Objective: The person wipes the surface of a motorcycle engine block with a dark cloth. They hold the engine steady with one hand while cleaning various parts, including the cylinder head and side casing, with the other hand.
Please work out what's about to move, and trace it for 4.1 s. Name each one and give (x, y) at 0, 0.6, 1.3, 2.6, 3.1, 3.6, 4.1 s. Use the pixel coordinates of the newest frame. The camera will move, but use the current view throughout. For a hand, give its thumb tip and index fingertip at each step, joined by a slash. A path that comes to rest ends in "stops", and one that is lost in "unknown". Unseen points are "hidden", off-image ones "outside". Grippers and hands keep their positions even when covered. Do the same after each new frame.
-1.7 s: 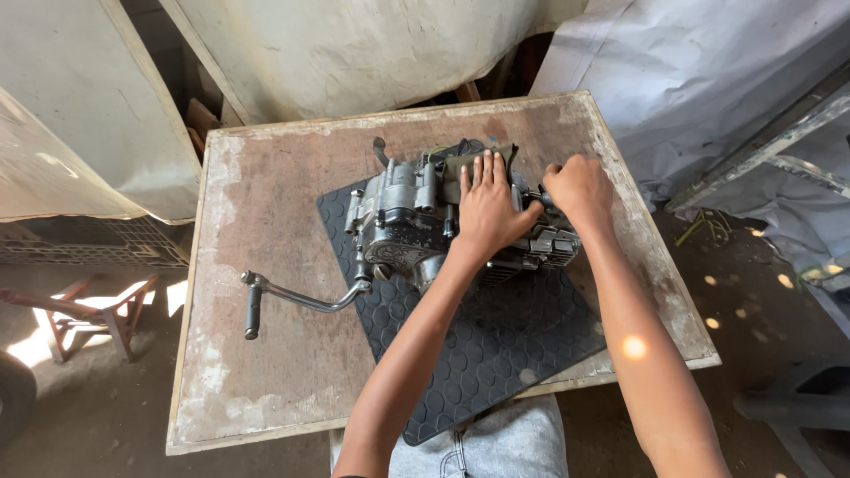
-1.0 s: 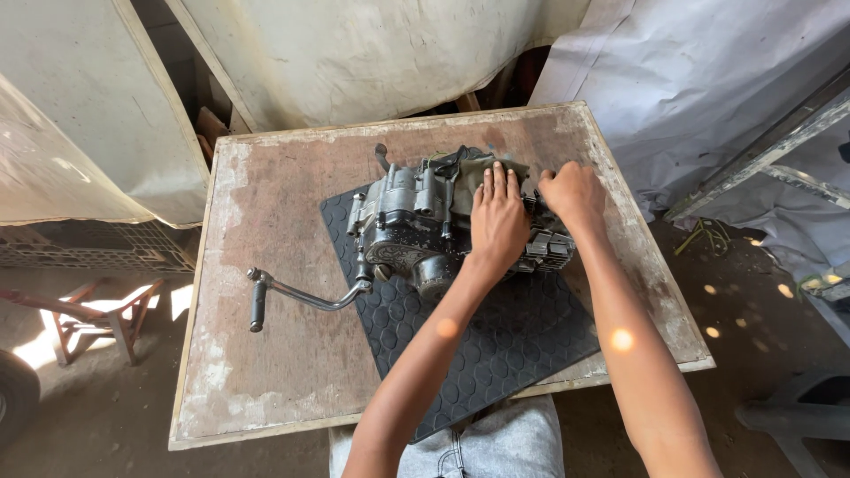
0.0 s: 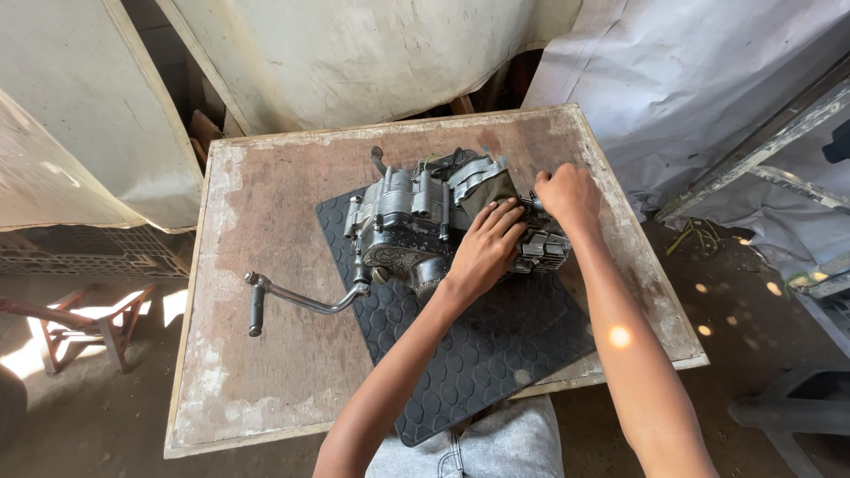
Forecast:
dark olive cloth: (486, 199) (492, 204) (502, 216) (503, 233) (495, 203) (484, 179) (438, 203)
left hand: (515, 245)/(524, 222) (521, 249)/(515, 199) (516, 248)/(503, 194) (469, 200)/(484, 194) (529, 228)/(514, 181) (494, 205)/(515, 191) (457, 215)/(443, 172)

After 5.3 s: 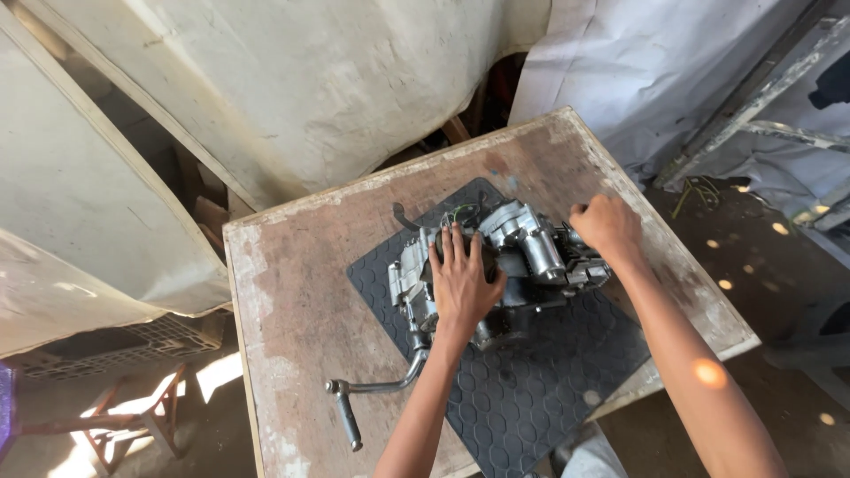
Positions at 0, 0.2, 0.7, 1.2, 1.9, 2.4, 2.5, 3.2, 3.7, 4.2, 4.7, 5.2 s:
dark olive cloth: (475, 255) (470, 255) (465, 258) (462, 258) (450, 249) (453, 266) (440, 250) (454, 280) (443, 235) (452, 255) (466, 271) (491, 274)
motorcycle engine with kick-start lever: (494, 272) (493, 273) (490, 272) (488, 272) (489, 281) (492, 275) (490, 278) (491, 277) (488, 278) (490, 280) (490, 280) (501, 292)
left hand: (497, 272)/(474, 235) (496, 273)/(473, 237) (491, 275)/(468, 238) (488, 273)/(467, 238) (481, 251)/(434, 223) (482, 268)/(417, 245) (472, 247)/(411, 230) (487, 281)/(428, 256) (473, 232)/(436, 213) (483, 261)/(431, 229) (482, 280)/(470, 255) (492, 277)/(478, 248)
right hand: (576, 213)/(593, 226) (577, 215)/(593, 226) (573, 214)/(589, 218) (571, 216)/(587, 222) (568, 217)/(584, 227) (574, 211)/(585, 234) (576, 209)/(587, 235) (566, 213)/(584, 232) (574, 212)/(582, 234) (571, 216)/(582, 238) (569, 215)/(580, 227) (494, 287)/(487, 262)

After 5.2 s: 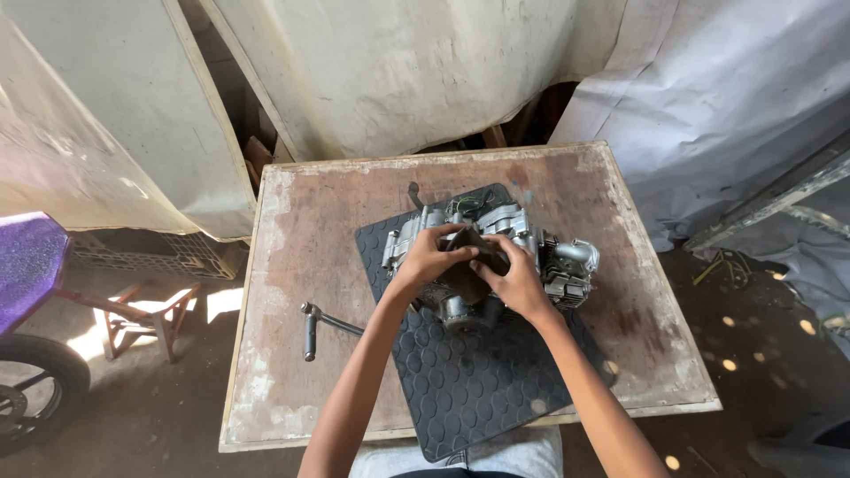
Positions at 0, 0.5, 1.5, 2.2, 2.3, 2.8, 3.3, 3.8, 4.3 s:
dark olive cloth: (474, 252) (478, 267) (493, 243) (468, 241) (468, 241) (463, 243) (467, 237) (463, 233) (456, 239)
left hand: (473, 254)/(470, 228) (465, 236)/(466, 244) (438, 215)/(435, 210) (432, 216)/(433, 213) (432, 216)/(434, 212) (431, 214)/(439, 207) (433, 214)/(441, 212) (435, 219)/(433, 214) (409, 228)/(398, 208)
right hand: (473, 264)/(474, 241) (488, 240)/(492, 258) (502, 234)/(506, 236) (471, 239)/(475, 225) (471, 242)/(472, 236) (436, 243)/(460, 225) (432, 260)/(460, 230) (429, 262)/(457, 229) (415, 273)/(444, 231)

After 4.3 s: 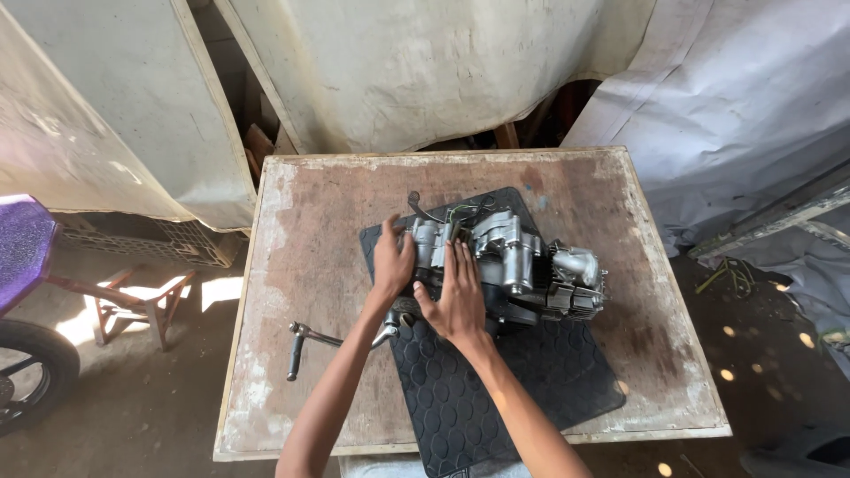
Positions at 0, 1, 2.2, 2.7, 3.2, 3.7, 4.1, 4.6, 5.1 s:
dark olive cloth: (460, 252) (453, 239) (459, 271) (460, 237) (460, 260) (459, 243) (457, 242) (454, 240) (451, 238)
left hand: (410, 237)/(399, 215) (376, 297)/(377, 269) (381, 289)/(381, 281) stops
right hand: (413, 287)/(446, 243) (408, 282)/(435, 239) (411, 319)/(442, 265) (414, 266)/(450, 225) (408, 295)/(447, 254) (414, 269)/(450, 236) (414, 272)/(448, 231) (408, 238)/(442, 201) (403, 261)/(437, 220)

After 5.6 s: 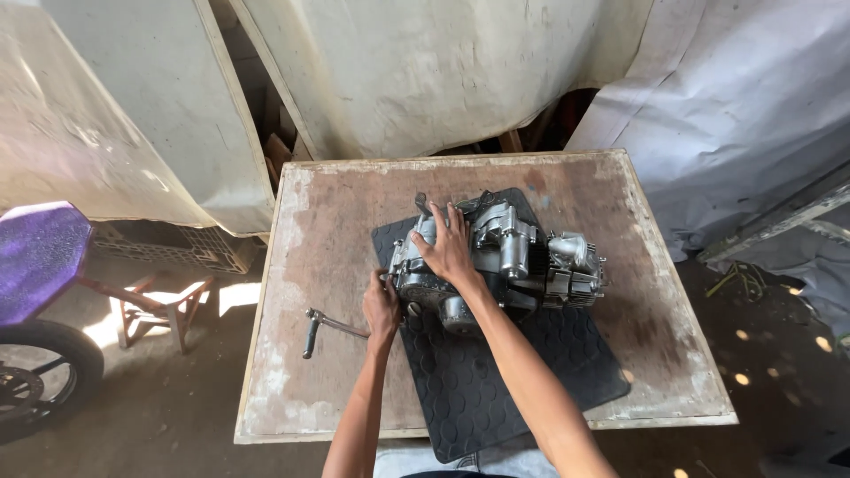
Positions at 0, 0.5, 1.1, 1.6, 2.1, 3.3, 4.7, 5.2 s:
dark olive cloth: (452, 222) (455, 255) hidden hidden (450, 241) (461, 229) stops
left hand: (388, 279)/(386, 273) (400, 256)/(398, 236) (479, 183)/(452, 170) (490, 182)/(461, 164) (462, 225)/(457, 200) (495, 252)/(466, 211) (506, 278)/(471, 231) (507, 268)/(476, 218)
right hand: (409, 237)/(430, 203) (526, 200)/(528, 181) (537, 225)/(548, 217) (536, 219)/(549, 214) (537, 224)/(546, 222) stops

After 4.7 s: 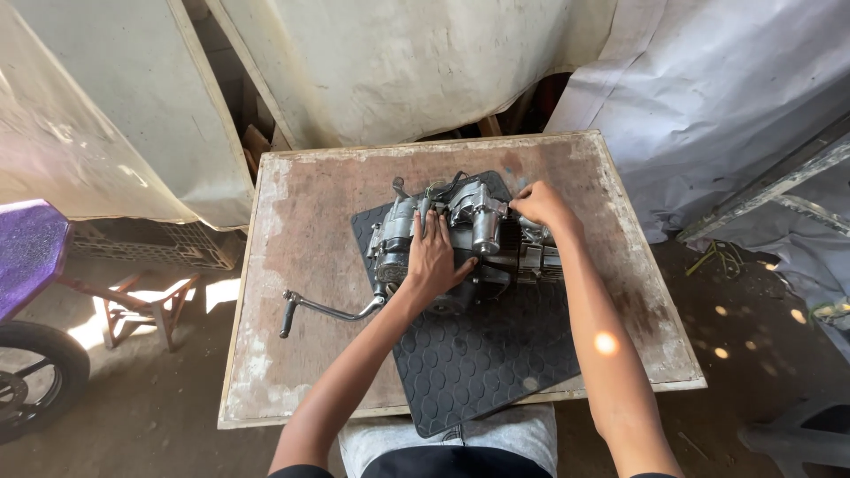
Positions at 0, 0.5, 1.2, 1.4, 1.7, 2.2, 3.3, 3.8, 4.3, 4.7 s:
left hand: (475, 262)/(440, 217) (477, 253)/(446, 204) (474, 250)/(451, 196) (473, 253)/(444, 205) (454, 250)/(434, 210) (458, 245)/(444, 202) (464, 267)/(441, 210) (462, 254)/(440, 206) (443, 235)/(451, 200) (443, 230)/(441, 212)
right hand: (510, 206)/(520, 205) (510, 210)/(518, 204) (509, 212)/(519, 205) (511, 211)/(521, 205) (512, 212)/(523, 206) (509, 211)/(521, 204) (503, 211)/(516, 204) (513, 210)/(521, 204) (539, 220)/(524, 211) (540, 223)/(531, 213)

